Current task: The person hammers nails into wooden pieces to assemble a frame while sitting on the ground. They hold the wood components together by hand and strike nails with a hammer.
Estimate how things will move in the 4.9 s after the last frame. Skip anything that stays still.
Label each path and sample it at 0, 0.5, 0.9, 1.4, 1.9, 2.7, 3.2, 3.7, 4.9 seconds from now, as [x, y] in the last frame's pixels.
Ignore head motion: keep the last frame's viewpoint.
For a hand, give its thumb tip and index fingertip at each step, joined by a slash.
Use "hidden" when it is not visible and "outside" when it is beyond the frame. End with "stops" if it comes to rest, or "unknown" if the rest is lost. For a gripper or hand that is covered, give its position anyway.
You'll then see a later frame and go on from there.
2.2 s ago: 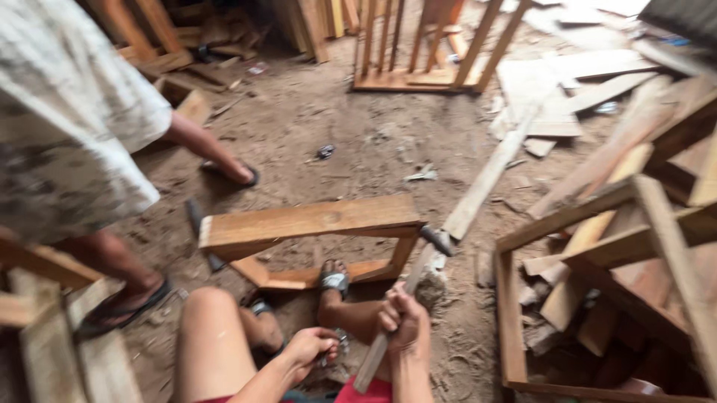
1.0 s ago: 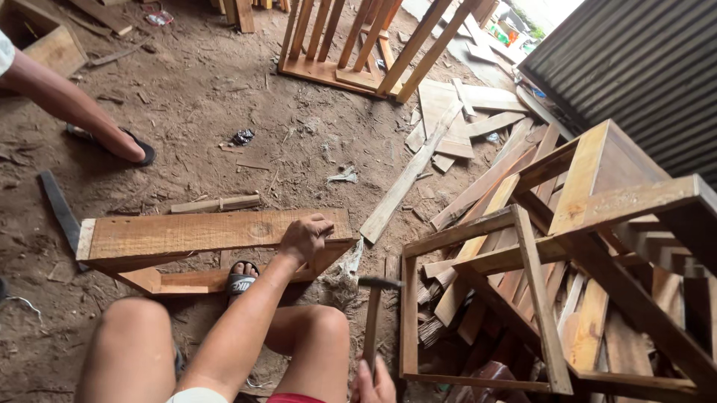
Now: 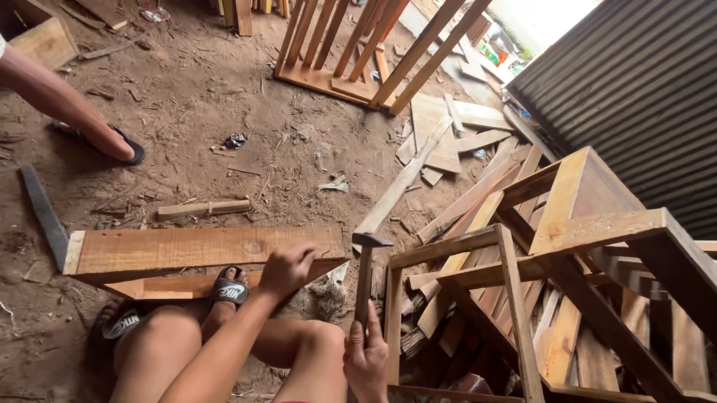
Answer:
hammer with wooden handle: [364, 282] [351, 293] [353, 291] [354, 282] [410, 306] [523, 344] [420, 298] [338, 285] [336, 289]
left hand: [322, 251]/[321, 248] [283, 234]/[283, 243] [285, 239]/[284, 250] [284, 236]/[276, 234] [284, 233]/[277, 250] [283, 235]/[273, 250] [283, 235]/[277, 249] [243, 268]/[258, 297] [311, 228]/[312, 228]
right hand: [354, 325]/[365, 300] [346, 323]/[355, 300] [347, 324]/[356, 300] [352, 315]/[357, 294] [352, 315]/[367, 293] [445, 340]/[415, 333] [363, 300]/[363, 283] [330, 302]/[333, 293] [326, 302]/[326, 294]

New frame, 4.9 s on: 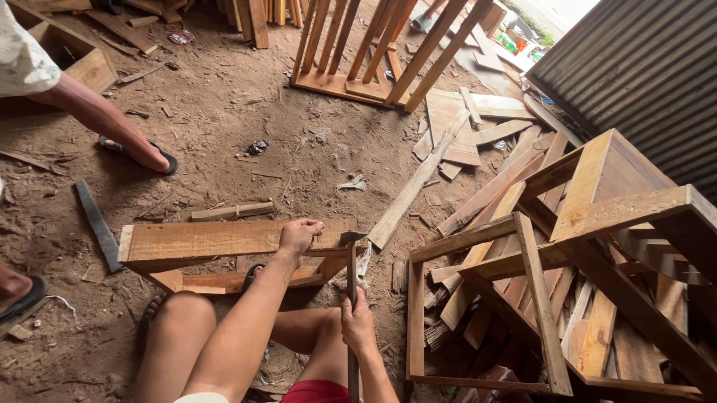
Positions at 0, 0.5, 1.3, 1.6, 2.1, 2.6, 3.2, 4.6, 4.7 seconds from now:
hammer with wooden handle: [352, 278] [351, 278] [352, 280] [355, 273] [349, 279] [347, 278] [412, 271] [345, 268] [358, 259]
left hand: [326, 221]/[327, 222] [331, 221]/[329, 224] [326, 240]/[329, 235] [326, 239]/[331, 235] [321, 239]/[332, 238] [306, 238]/[304, 246] [293, 228]/[296, 242] [294, 228]/[293, 234] [293, 226]/[290, 233]
right hand: [343, 290]/[343, 283] [342, 292]/[344, 284] [342, 294]/[343, 289] [349, 293]/[346, 292] [348, 314]/[348, 300] [345, 303]/[344, 294] [377, 300]/[373, 294] [343, 292]/[346, 291] [356, 293]/[358, 291]

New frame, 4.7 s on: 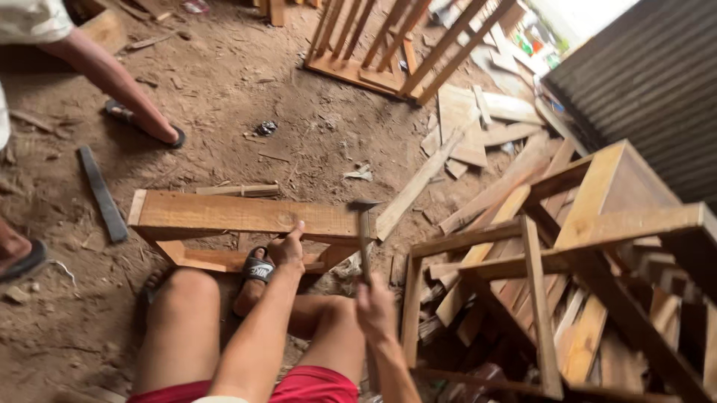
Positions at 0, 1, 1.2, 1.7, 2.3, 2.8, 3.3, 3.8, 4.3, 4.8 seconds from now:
hammer with wooden handle: [364, 249] [344, 258] [357, 281] outside outside [360, 302] [292, 268] [285, 257] [261, 239] [270, 234]
wooden frame with wide top plank: [251, 225] [254, 228] [254, 224] [253, 204] [250, 222] [268, 220] stops
left hand: [303, 210]/[298, 217] [303, 210]/[291, 215] [302, 207]/[290, 212] [291, 188]/[271, 200] [273, 223]/[272, 243] [229, 313]/[235, 316] [207, 232]/[205, 226] [232, 203]/[227, 199] [224, 200]/[227, 200] [226, 209]/[232, 207]
right hand: [360, 282]/[361, 280] [341, 281]/[348, 278] [352, 300]/[353, 292] outside outside [341, 335]/[341, 336] [277, 299]/[281, 303] [271, 279]/[276, 282] [265, 272]/[265, 278] [269, 269]/[271, 276]

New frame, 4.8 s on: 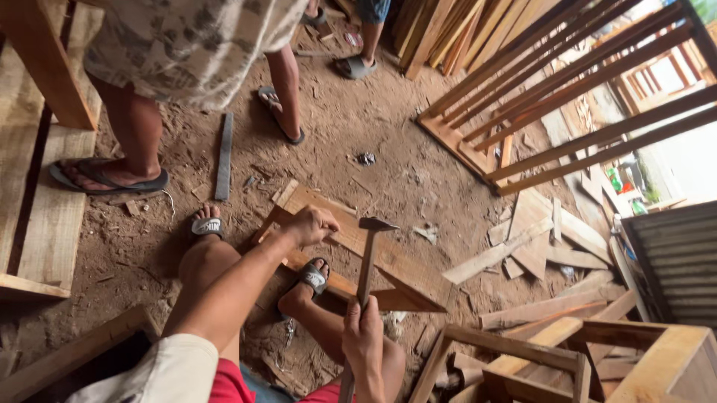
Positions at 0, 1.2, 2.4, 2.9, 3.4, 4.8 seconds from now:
hammer with wooden handle: [366, 269] [381, 273] [389, 278] [361, 276] [408, 289] [441, 278]
left hand: [343, 231]/[346, 231] [319, 211]/[332, 198] [354, 219]/[349, 228] [357, 223]/[348, 231] [352, 222]/[349, 235] [355, 217]/[350, 235]
right hand: [353, 300]/[351, 307] [365, 305]/[365, 302] [365, 309]/[363, 309] [365, 314]/[364, 310] [367, 309]/[369, 296] [390, 298]/[386, 304]

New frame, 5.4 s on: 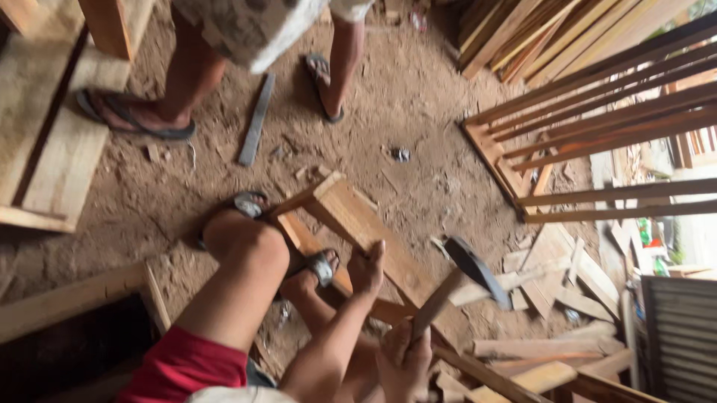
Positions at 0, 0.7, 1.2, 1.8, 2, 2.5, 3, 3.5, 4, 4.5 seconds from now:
hammer with wooden handle: [439, 297] [409, 285] [374, 328] [328, 328] [324, 323] [319, 322] [367, 275] [363, 254] [358, 256] [415, 266]
left hand: [387, 227]/[373, 237] [377, 234]/[369, 254] [301, 250]/[296, 223] [316, 224]/[316, 220] [323, 208]/[326, 213] [360, 209]/[356, 204] [358, 218]/[359, 214] [362, 213]/[360, 213] [347, 169]/[329, 178] [353, 164]/[341, 162]
right hand: [385, 326]/[390, 317] [393, 312]/[388, 321] [356, 347]/[347, 361] [311, 336]/[306, 349] [307, 333]/[302, 345] [300, 328]/[296, 341] [348, 308]/[346, 310] [346, 284]/[343, 290] [348, 291]/[350, 293] [385, 294]/[378, 292]

